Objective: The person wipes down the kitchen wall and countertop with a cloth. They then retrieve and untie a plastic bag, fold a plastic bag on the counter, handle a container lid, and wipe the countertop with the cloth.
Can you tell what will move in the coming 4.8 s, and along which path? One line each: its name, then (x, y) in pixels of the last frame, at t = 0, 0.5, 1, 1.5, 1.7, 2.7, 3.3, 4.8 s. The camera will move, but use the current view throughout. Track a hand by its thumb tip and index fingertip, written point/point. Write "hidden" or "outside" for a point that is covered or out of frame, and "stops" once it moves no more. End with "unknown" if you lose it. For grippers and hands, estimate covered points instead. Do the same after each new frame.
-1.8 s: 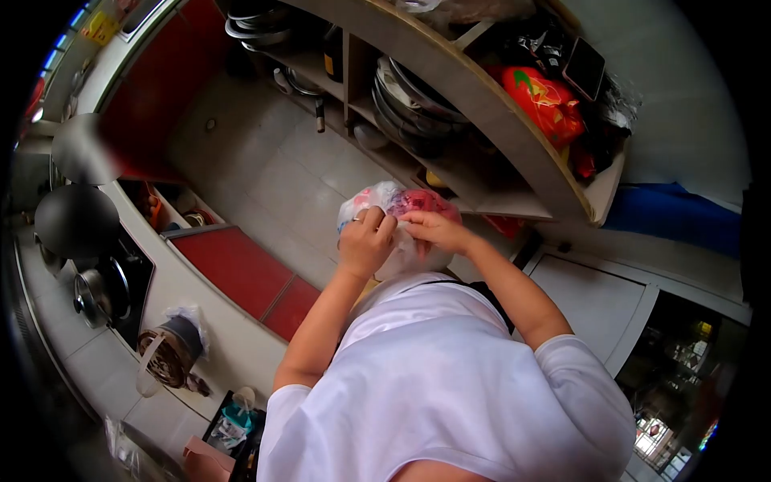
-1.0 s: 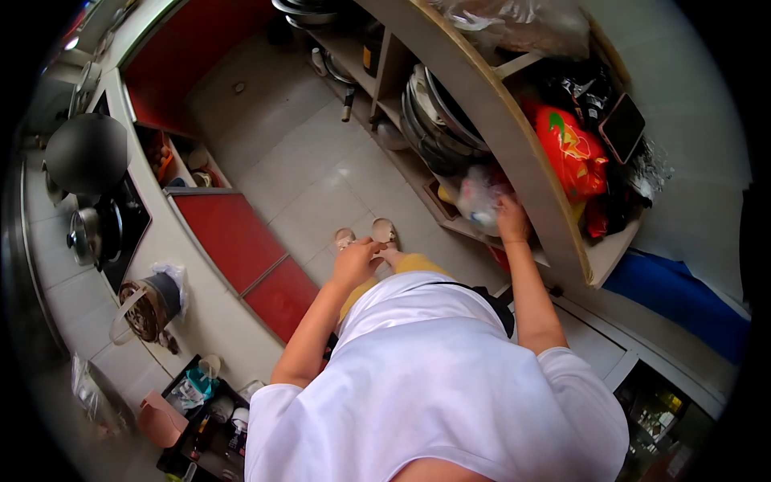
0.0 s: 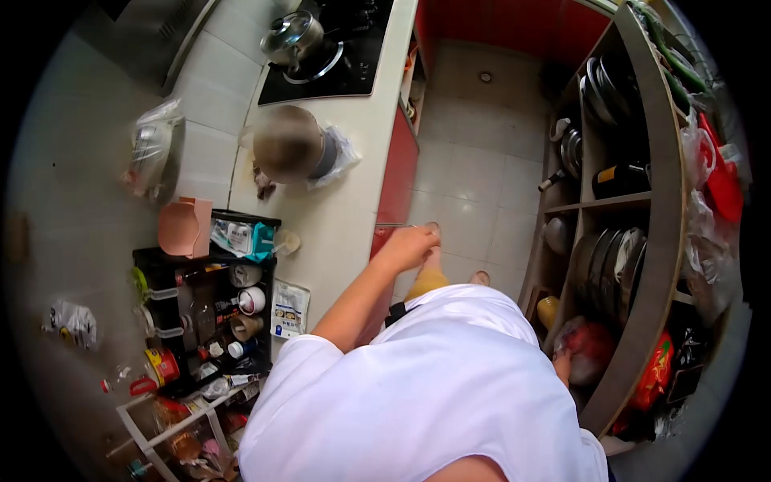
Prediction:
stained lidded plastic tub with handle: (293, 145) (293, 145) (293, 145) (299, 145) (297, 139) (275, 130) stops
clear plastic bag with blue lettering: (339, 158) (339, 158) (339, 158) (341, 164) (350, 160) (367, 175) (435, 98) (350, 172)
gray-brown cloth: (263, 184) (263, 184) (263, 184) (263, 184) (263, 184) (263, 184) (263, 184) (282, 175)
left hand: (430, 253)/(435, 246) (399, 231)/(403, 221) (339, 209)/(334, 201) (314, 177)/(303, 179) (320, 186)/(306, 184) (347, 212)/(340, 202) (408, 123)/(401, 115) (308, 178)/(294, 168)
right hand: (549, 364)/(553, 354) (543, 344)/(542, 336) (363, 150)/(351, 132) (241, 141)/(255, 136) (239, 125)/(250, 125) (226, 115)/(238, 115) (438, 44)/(444, 33) (354, 145)/(359, 146)

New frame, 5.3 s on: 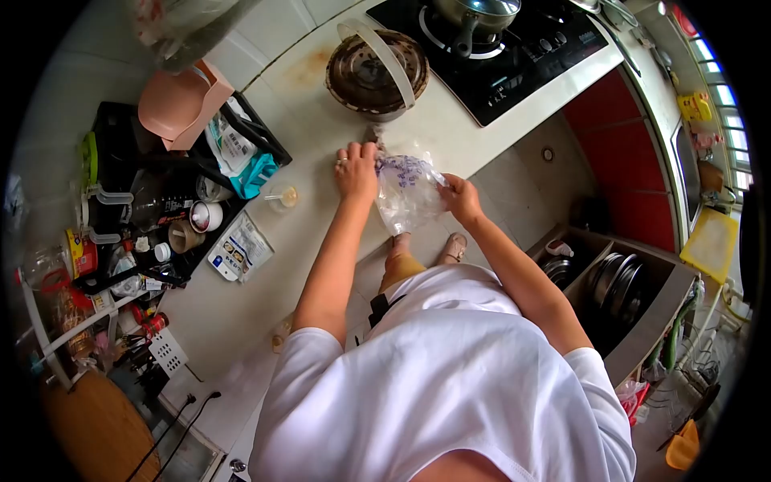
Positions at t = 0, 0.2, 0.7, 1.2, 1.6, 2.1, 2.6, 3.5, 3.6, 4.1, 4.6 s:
clear plastic bag with blue lettering: (407, 188) (416, 187) (414, 194) (415, 200) (417, 197) (419, 202) (417, 191) (463, 198) (479, 184) (515, 189) (536, 164)
gray-brown cloth: (371, 145) (410, 161) (368, 159) (372, 149) (394, 195) (389, 168) (340, 178) stops
left hand: (371, 161)/(371, 149) (408, 193)/(412, 178) (371, 180)/(368, 166) (369, 177)/(367, 166) (381, 214)/(383, 205) (385, 193)/(385, 184) (434, 229)/(418, 184) (412, 206)/(424, 172) (421, 193)/(439, 170) (454, 155)/(464, 156) (478, 159)/(477, 144)
right hand: (439, 187)/(434, 179) (443, 190)/(439, 182) (447, 190)/(444, 186) (446, 200)/(440, 196) (448, 201)/(441, 198) (446, 200)/(440, 201) (447, 194)/(447, 188) (524, 190)/(518, 191) (549, 186)/(540, 189) (579, 192)/(574, 197) (589, 203)/(589, 201)

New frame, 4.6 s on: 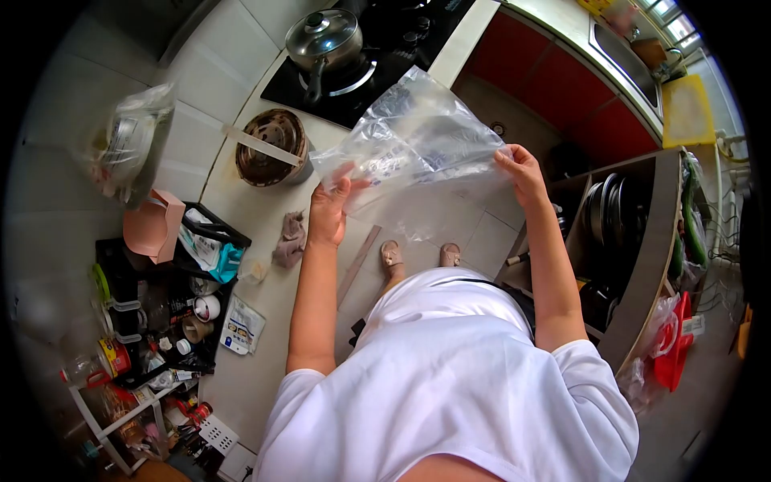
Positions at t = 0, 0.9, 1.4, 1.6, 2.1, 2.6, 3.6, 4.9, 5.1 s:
clear plastic bag with blue lettering: (412, 151) (445, 175) (428, 169) (429, 171) (408, 171) (391, 183) (381, 189) (379, 199) (374, 199)
gray-brown cloth: (289, 240) (289, 240) (289, 240) (289, 240) (289, 240) (291, 228) (378, 227) (357, 192) (303, 205)
left hand: (347, 179)/(350, 166) (379, 215)/(370, 182) (371, 163)/(353, 150) (374, 165)/(356, 153) (357, 198)/(342, 179) (296, 234)/(289, 223) (374, 242)/(378, 228) (353, 209)/(356, 196) (306, 220)/(306, 206)
right hand: (495, 152)/(499, 151) (497, 194)/(485, 166) (493, 204)/(483, 182) (485, 199)/(481, 180) (459, 196)/(458, 183) (431, 207)/(432, 199) (420, 212)/(420, 205) (421, 222)/(414, 213) (418, 220)/(413, 211)

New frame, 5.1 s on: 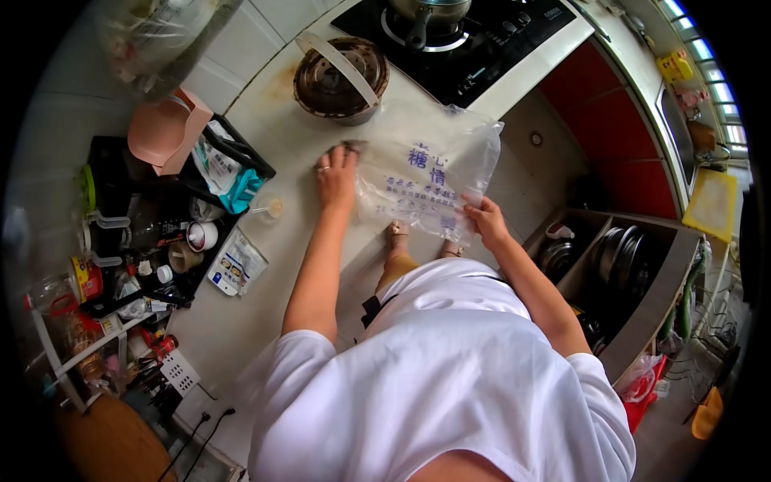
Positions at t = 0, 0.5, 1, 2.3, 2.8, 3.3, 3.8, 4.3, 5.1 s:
clear plastic bag with blue lettering: (426, 169) (429, 174) (425, 181) (404, 178) (405, 179) (404, 178) (393, 163) (391, 160) (388, 159)
gray-brown cloth: (347, 151) (315, 165) (311, 179) stops
left hand: (348, 167)/(352, 153) (323, 176)/(314, 164) (382, 152)/(374, 148) (340, 164)/(339, 171) (364, 244)/(378, 214) (354, 232)/(373, 216) (342, 182)/(344, 188) (348, 168)/(340, 179) (381, 183)/(365, 152)
right hand: (465, 205)/(461, 194) (471, 207)/(468, 198) (468, 205)/(469, 190) (477, 174)/(483, 171) (468, 196)/(465, 183) (475, 193)/(448, 169) (441, 161)/(445, 160) (438, 160)/(449, 157) (394, 147)/(387, 142)

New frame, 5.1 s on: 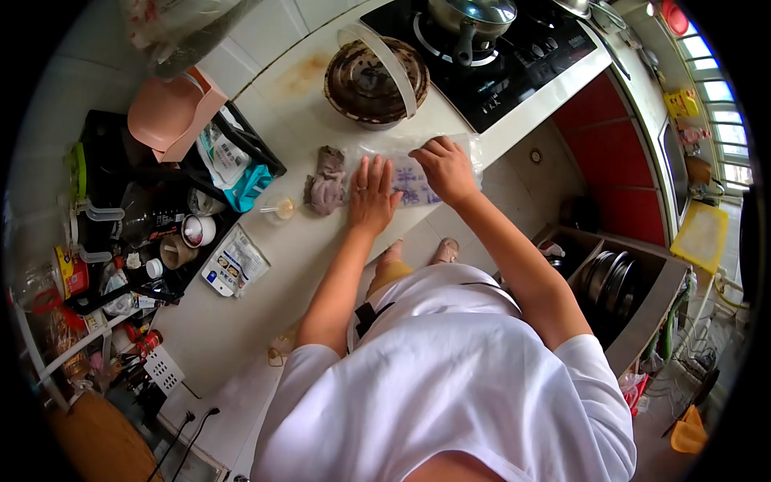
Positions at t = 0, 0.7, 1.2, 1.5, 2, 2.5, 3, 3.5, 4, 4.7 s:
clear plastic bag with blue lettering: (412, 171) (404, 146) (432, 137) (428, 124) (429, 179) (442, 199) (455, 213) (463, 208) (457, 171) (439, 162)
left hand: (399, 193)/(389, 161) (403, 195)/(399, 163) (405, 188)/(396, 148) (406, 187)/(395, 149) (383, 176)/(371, 147) (384, 189)/(369, 184) (364, 215)/(357, 212) (392, 217)/(411, 207) (400, 187)/(382, 154) (387, 181)/(372, 160)
right hand: (422, 161)/(416, 155) (408, 170)/(401, 152) (426, 178)/(431, 147) (425, 178)/(429, 146) (432, 184)/(428, 151) (447, 224)/(435, 195) (449, 225)/(429, 209) (453, 225)/(439, 201) (444, 179)/(448, 198) (437, 177)/(455, 194)

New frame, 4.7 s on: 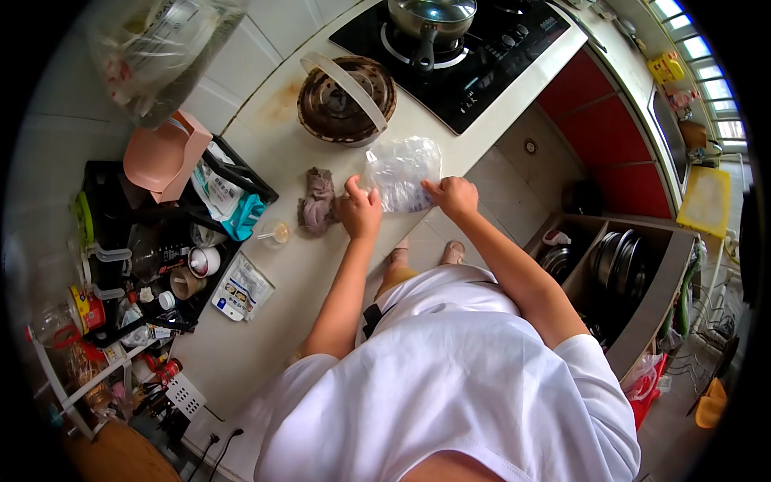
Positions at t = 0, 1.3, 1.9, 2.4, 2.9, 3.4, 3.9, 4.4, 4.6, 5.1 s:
stained lidded plastic tub with handle: (346, 100) (346, 100) (346, 100) (336, 103) (320, 72) (352, 80) (337, 109) (337, 128) (344, 131) (370, 149)
clear plastic bag with blue lettering: (402, 174) (395, 129) (375, 187) (358, 200) (320, 198) (261, 195) stops
gray-brown cloth: (317, 201) (317, 201) (317, 201) (317, 201) (317, 201) (309, 194) (316, 157) (348, 169) hidden hidden
left hand: (374, 194)/(357, 176) (410, 197)/(399, 158) (412, 197)/(396, 160) (397, 218)/(397, 192) (387, 206)/(381, 179) (320, 206)/(305, 183) (297, 161)/(304, 128) (340, 147)/(360, 126) (377, 151)/(397, 130) (393, 163)/(427, 148)
right hand: (422, 184)/(443, 198) (407, 182)/(403, 151) (363, 132)/(375, 89) (310, 63)/(318, 73) outside outside outside (288, 23)/(248, 39) (321, 19)/(263, 33) (426, 53)/(339, 44)

